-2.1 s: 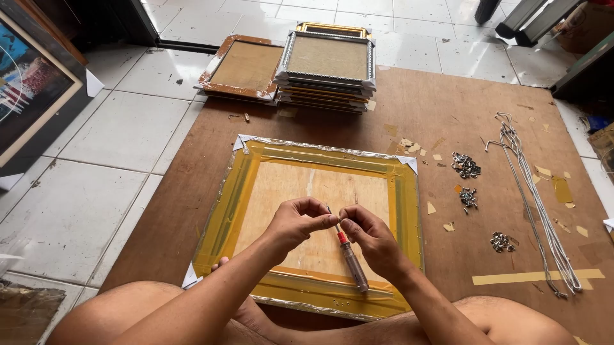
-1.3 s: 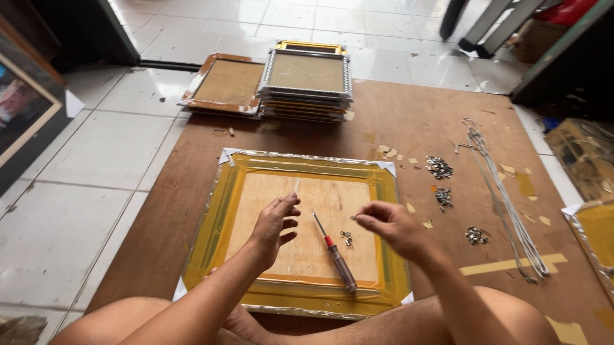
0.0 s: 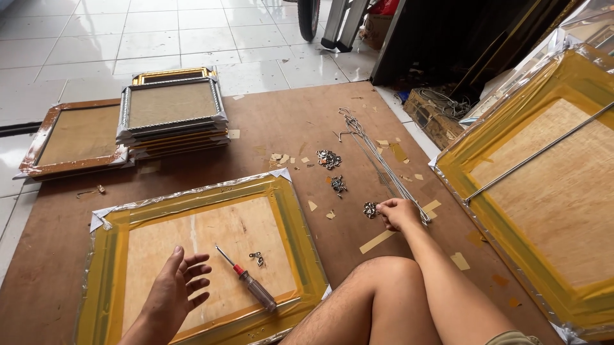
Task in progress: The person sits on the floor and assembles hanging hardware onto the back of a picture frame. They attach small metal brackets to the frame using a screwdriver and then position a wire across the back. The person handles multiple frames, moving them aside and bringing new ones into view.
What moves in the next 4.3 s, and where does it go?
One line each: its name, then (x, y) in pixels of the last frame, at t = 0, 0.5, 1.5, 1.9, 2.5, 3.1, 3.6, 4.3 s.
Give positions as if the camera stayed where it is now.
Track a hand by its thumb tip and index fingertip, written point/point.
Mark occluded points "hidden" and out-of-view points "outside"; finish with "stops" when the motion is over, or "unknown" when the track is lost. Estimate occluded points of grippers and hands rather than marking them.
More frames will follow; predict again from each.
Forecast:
small metal hanger bracket: (255, 255) (255, 255) (255, 255) (255, 255) (239, 255) (221, 256) (222, 259) (219, 251)
left hand: (178, 247)/(207, 257) (208, 260)/(209, 252) (221, 260)/(218, 260) (211, 266)/(207, 269) (202, 261)/(205, 254) (207, 262)/(209, 247) (216, 263)/(219, 254) (208, 261)/(209, 256)
right hand: (377, 206)/(379, 210) (282, 219)/(283, 211) (215, 257)/(218, 242) (255, 243)/(251, 236) (243, 248)/(244, 244) (220, 257)/(217, 249) (219, 259)/(217, 253) (222, 251)/(223, 247)

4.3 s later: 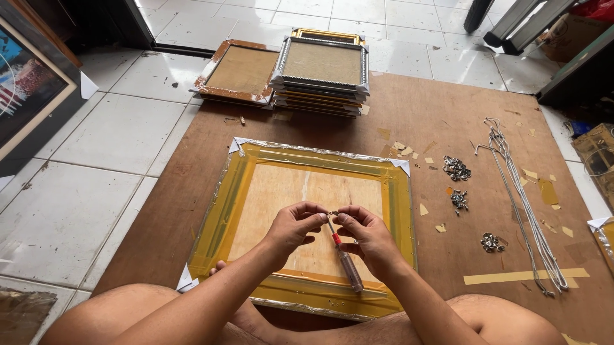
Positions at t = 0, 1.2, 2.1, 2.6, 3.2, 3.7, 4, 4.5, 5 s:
left hand: (325, 218)/(326, 213) (329, 223)/(328, 215) (330, 226)/(330, 224) (334, 223)/(337, 220) (333, 223)/(335, 219) (333, 220)/(333, 219) (332, 218)/(330, 219) (328, 220)/(319, 213) (324, 224)/(315, 212)
right hand: (339, 214)/(338, 210) (335, 221)/(330, 212) (334, 222)/(331, 215) (331, 223)/(335, 212) (336, 217)/(355, 207) (342, 215)/(349, 204) (333, 222)/(341, 204) (330, 221)/(333, 216) (331, 221)/(330, 228)

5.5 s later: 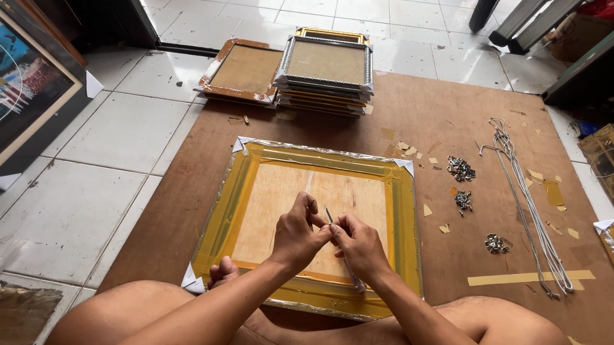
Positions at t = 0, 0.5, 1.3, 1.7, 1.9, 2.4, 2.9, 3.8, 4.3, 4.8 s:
small metal hanger bracket: (331, 225) (386, 214) (510, 232) (498, 233) (502, 235) hidden hidden hidden hidden hidden
small metal hanger bracket: (361, 239) (361, 239) (361, 239) (361, 239) (361, 239) (361, 239) (361, 239) (347, 228) (338, 222) (335, 223)
left hand: (329, 229)/(315, 214) (330, 234)/(328, 222) (331, 232)/(328, 227) (323, 232)/(319, 227) (325, 232)/(321, 227) (332, 227)/(331, 208) (328, 232)/(329, 207) (329, 233)/(335, 221) (335, 229)/(343, 225) (335, 228)/(339, 220)
right hand: (330, 225)/(331, 235) (390, 217)/(392, 220) (512, 228)/(510, 229) (500, 233)/(499, 230) (508, 237)/(504, 231) (499, 213)/(490, 216) (366, 234)/(361, 229) (348, 236)/(351, 232) (340, 224)/(335, 217) (335, 223)/(334, 216)

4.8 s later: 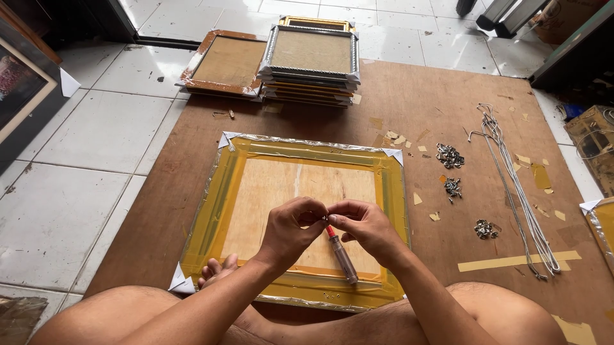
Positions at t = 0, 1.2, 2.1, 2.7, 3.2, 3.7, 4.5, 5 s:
left hand: (325, 223)/(328, 215) (326, 218)/(327, 214) (328, 220)/(331, 212) (330, 226)/(329, 218) (327, 218)/(330, 207) (330, 224)/(334, 215) (327, 214)/(325, 202) (322, 212)/(313, 197)
right hand: (325, 218)/(324, 210) (331, 215)/(345, 204) (329, 214)/(335, 200) (327, 220)/(334, 207) (335, 210)/(347, 201) stops

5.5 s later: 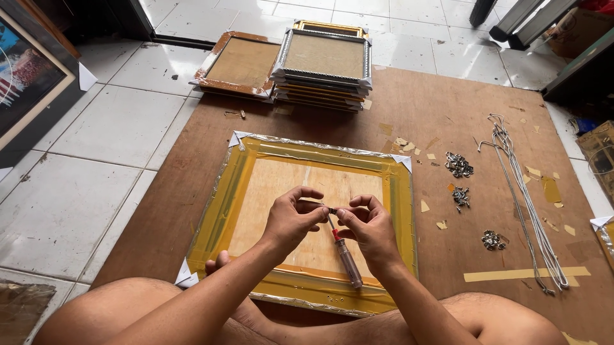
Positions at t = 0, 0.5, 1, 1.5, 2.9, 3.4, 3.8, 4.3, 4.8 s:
right hand: (339, 212)/(352, 205) (329, 222)/(337, 206) (329, 219)/(334, 203) (333, 218)/(337, 202) (329, 220)/(328, 209) (331, 218)/(329, 208) (356, 225)/(352, 218) (349, 215)/(340, 211) (335, 218)/(330, 215)

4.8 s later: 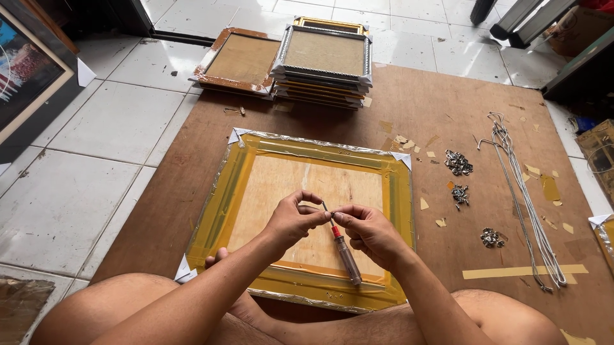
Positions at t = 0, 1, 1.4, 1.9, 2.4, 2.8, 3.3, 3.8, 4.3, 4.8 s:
small metal hanger bracket: (332, 215) (333, 212) (333, 210) (332, 208) (334, 209) (335, 213) (448, 171) (501, 226) (505, 223) hidden
left hand: (328, 218)/(320, 205) (330, 215)/(312, 193) (332, 214)/(319, 190) (330, 213)/(321, 189) (333, 213)/(320, 189) (334, 215)/(320, 193) (294, 175)/(313, 183) (292, 175)/(321, 194) (292, 175)/(318, 199) (321, 188)/(334, 198)
right hand: (334, 215)/(329, 212) (334, 211)/(331, 212) (334, 212)/(334, 213) (335, 209)/(332, 211) (336, 210)/(333, 212) (337, 214)/(336, 214) (453, 176)/(450, 172) (501, 224)/(502, 228) (510, 216)/(499, 228) (441, 201)/(432, 185)

